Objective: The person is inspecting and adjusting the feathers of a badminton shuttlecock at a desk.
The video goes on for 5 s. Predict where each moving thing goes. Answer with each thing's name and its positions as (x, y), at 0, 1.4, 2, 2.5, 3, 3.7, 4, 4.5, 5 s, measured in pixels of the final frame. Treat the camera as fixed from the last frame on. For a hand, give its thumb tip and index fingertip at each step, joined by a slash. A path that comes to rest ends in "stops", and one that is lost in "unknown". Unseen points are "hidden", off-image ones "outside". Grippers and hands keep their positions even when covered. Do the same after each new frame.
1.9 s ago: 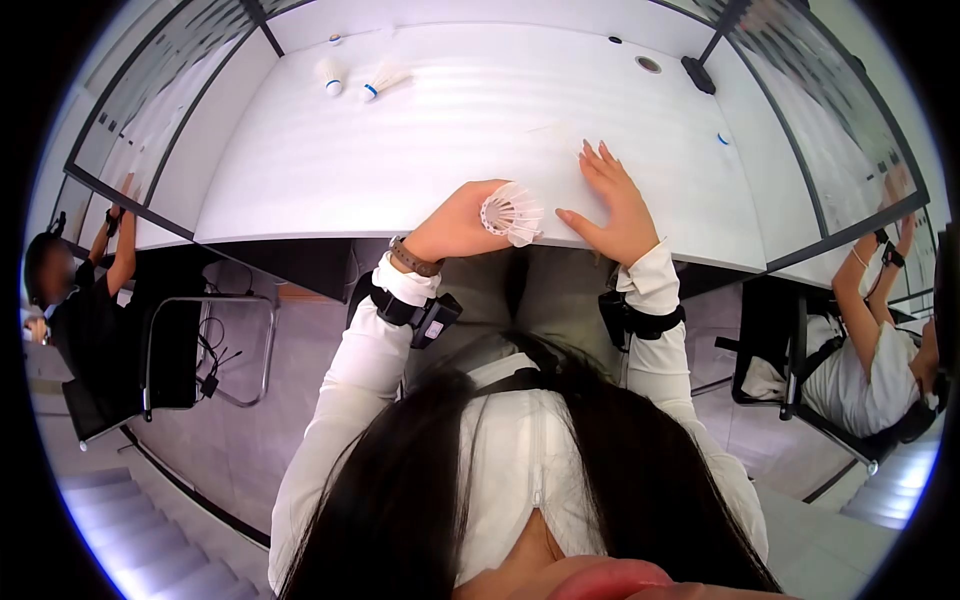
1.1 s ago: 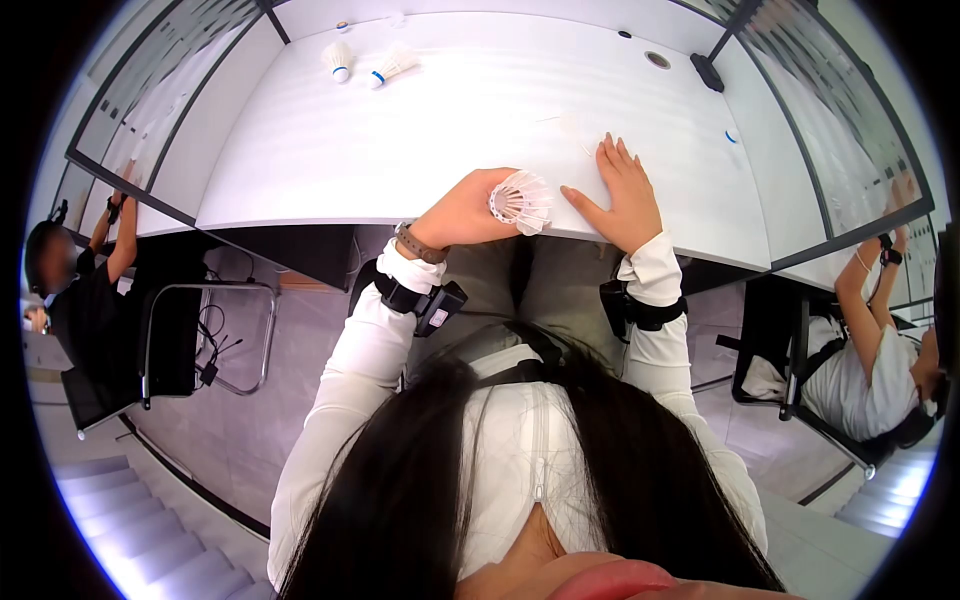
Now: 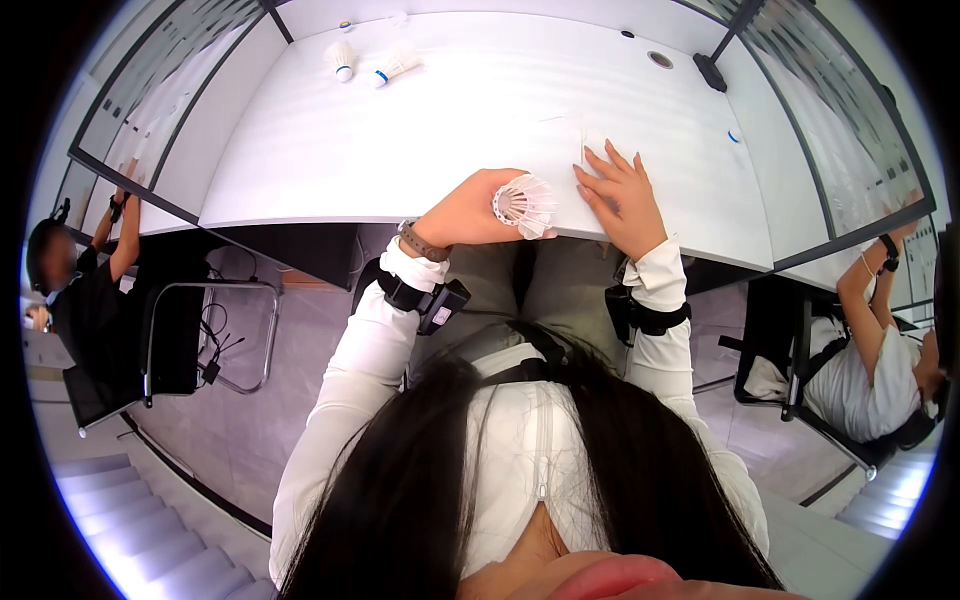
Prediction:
single white feather: (582, 150) hidden hidden hidden hidden hidden hidden (575, 165) (567, 176)
right hand: (584, 193)/(577, 173) (572, 203)/(588, 159) (573, 203)/(595, 155) (574, 203)/(593, 160) (567, 211)/(588, 165) (575, 205)/(583, 168) (576, 208)/(585, 169) (571, 214)/(586, 173) (570, 223)/(578, 181)

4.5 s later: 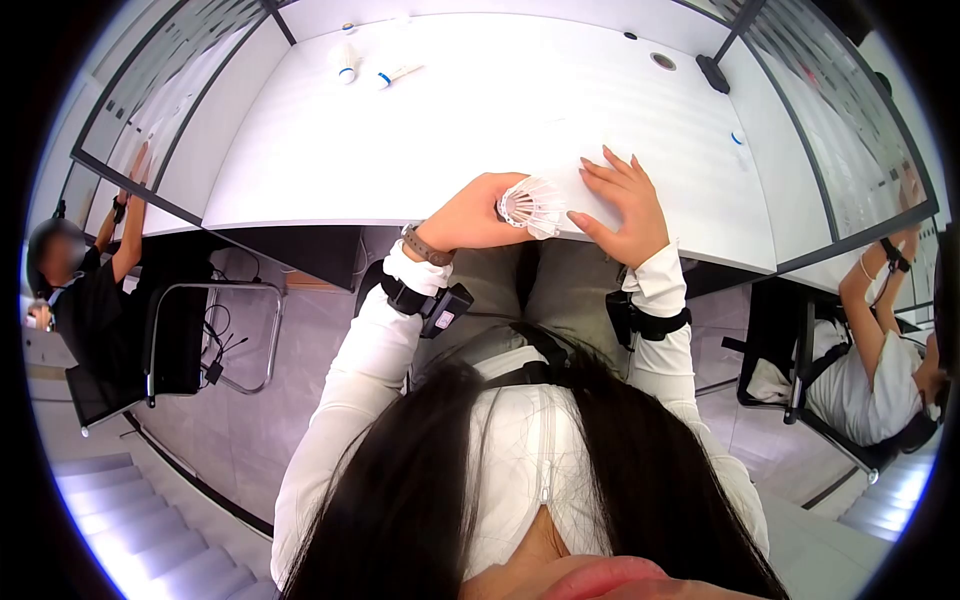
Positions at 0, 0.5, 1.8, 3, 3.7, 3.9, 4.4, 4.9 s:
single white feather: (578, 168) (569, 179) (571, 183) (568, 200) (575, 221) (590, 209) (608, 202) (586, 207)
right hand: (573, 217)/(589, 176) (572, 227)/(581, 184) (580, 213)/(587, 173) (570, 247)/(574, 205) (575, 240)/(581, 219) (598, 223)/(599, 209) (622, 191)/(620, 196) (603, 200)/(597, 203)

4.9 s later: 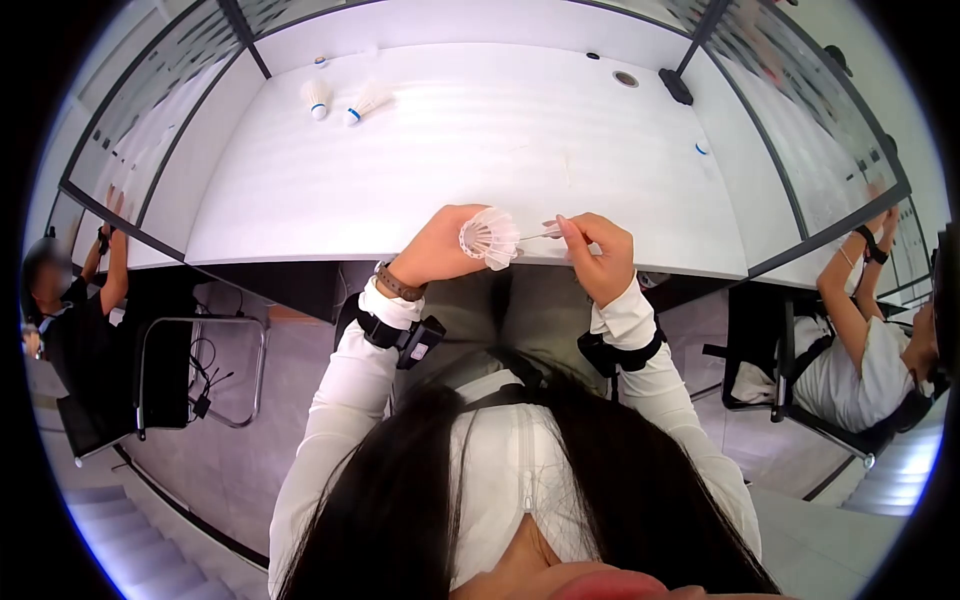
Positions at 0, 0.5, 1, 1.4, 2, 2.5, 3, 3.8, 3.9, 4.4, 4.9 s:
right hand: (563, 225)/(558, 228) (566, 222)/(548, 224) (565, 223)/(546, 230) (560, 223)/(546, 234) (554, 239)/(550, 230) (556, 239)/(559, 238) (558, 232)/(563, 239) (559, 232)/(548, 231) (561, 234)/(547, 232) (548, 242)/(543, 215) (541, 233)/(559, 248)

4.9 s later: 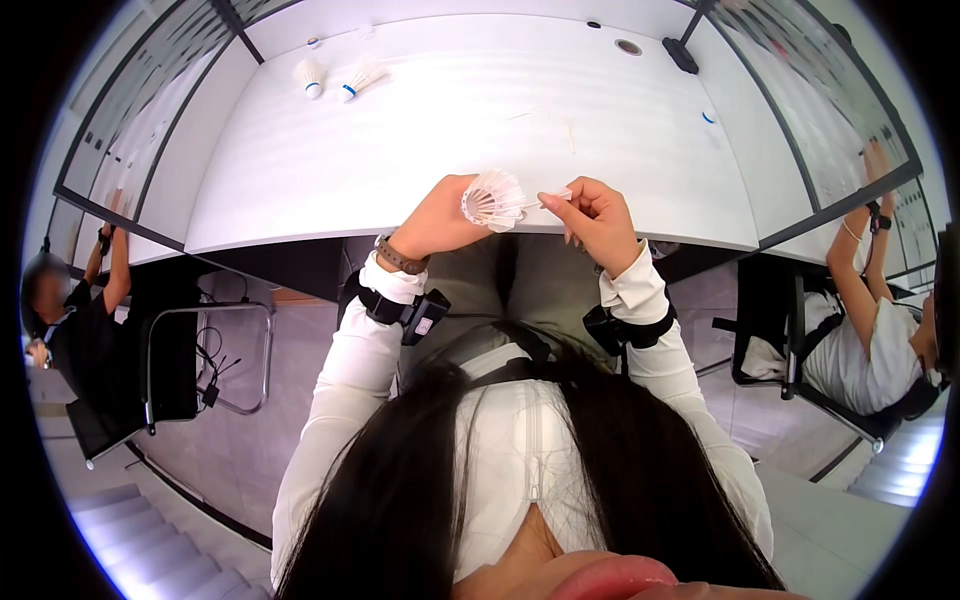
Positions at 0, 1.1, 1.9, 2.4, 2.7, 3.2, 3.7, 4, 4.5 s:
right hand: (545, 200)/(564, 215) (537, 213)/(540, 202) (546, 197)/(550, 213) (563, 195)/(561, 211) (578, 180)/(574, 196) (553, 196)/(554, 214) (549, 200)/(549, 215) (555, 194)/(548, 214) (570, 179)/(560, 212)

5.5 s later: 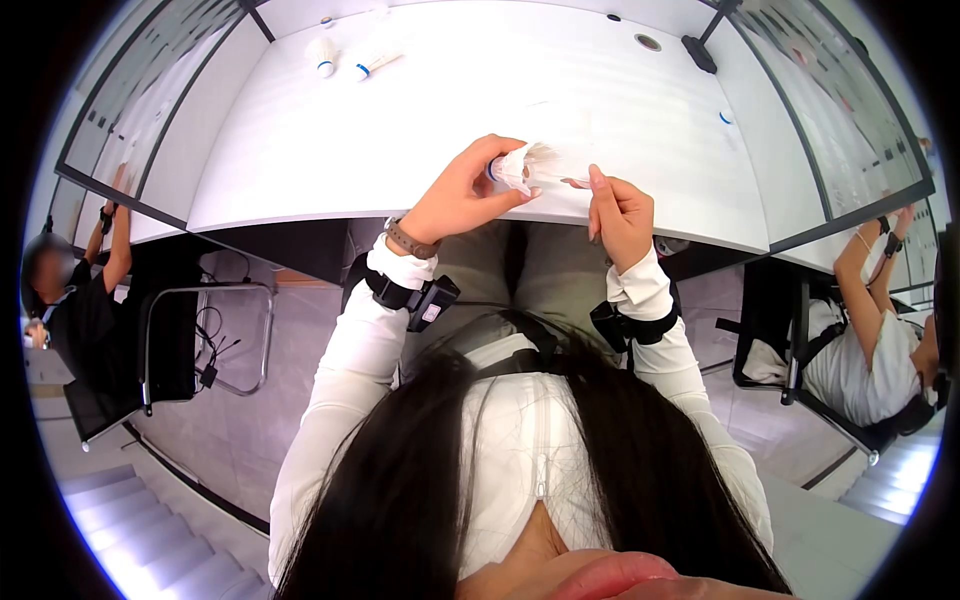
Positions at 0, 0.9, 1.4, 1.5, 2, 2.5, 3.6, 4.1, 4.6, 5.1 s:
white feather shuttlecock with blue band: (519, 169) (527, 182) (530, 183) (529, 183) (529, 184) (528, 186) (527, 191) (527, 185) stops
single white feather: (566, 180) (551, 186) (547, 186) (546, 187) (543, 188) (542, 189) (546, 194) (547, 191) stops
left hand: (527, 196)/(528, 152) (524, 207)/(538, 167) (525, 209)/(536, 167) (526, 209)/(538, 166) (527, 210)/(539, 169) (522, 210)/(541, 168) (531, 213)/(545, 170) (527, 210)/(538, 168) stops
right hand: (593, 175)/(573, 189) (562, 188)/(554, 204) (559, 194)/(550, 200) (558, 194)/(551, 200) (552, 193)/(559, 211) (551, 194)/(551, 208) (543, 192)/(551, 213) (548, 193)/(557, 211) (551, 193)/(552, 209) (554, 193)/(556, 199)

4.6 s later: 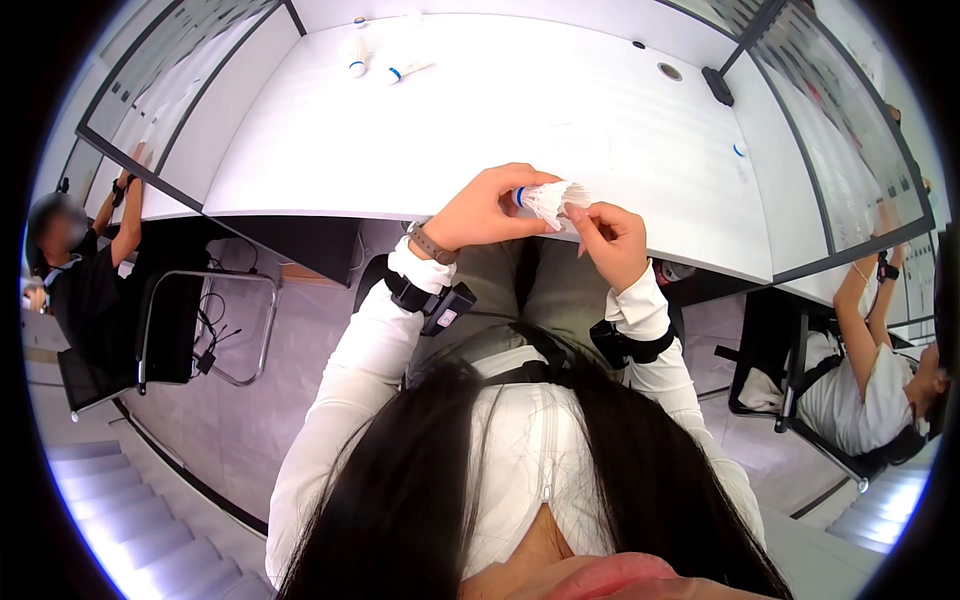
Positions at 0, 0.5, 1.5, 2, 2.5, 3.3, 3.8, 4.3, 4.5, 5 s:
white feather shuttlecock with blue band: (549, 201) (549, 200) (549, 198) (548, 198) (540, 185) (537, 161) (520, 168) (524, 184) stops
left hand: (548, 226)/(559, 185) (547, 224)/(558, 183) (547, 223)/(558, 183) (549, 225)/(558, 185) (551, 211)/(554, 184) (546, 183)/(547, 168) (551, 204)/(540, 155) (550, 208)/(545, 192) stops
right hand: (572, 213)/(571, 228) (575, 213)/(576, 219) (586, 221)/(578, 204) (597, 219)/(582, 203) (607, 209)/(592, 194) (585, 180)/(603, 158) (599, 193)/(591, 182) (573, 218)/(566, 209) (570, 219)/(572, 203) (566, 223)/(554, 199)

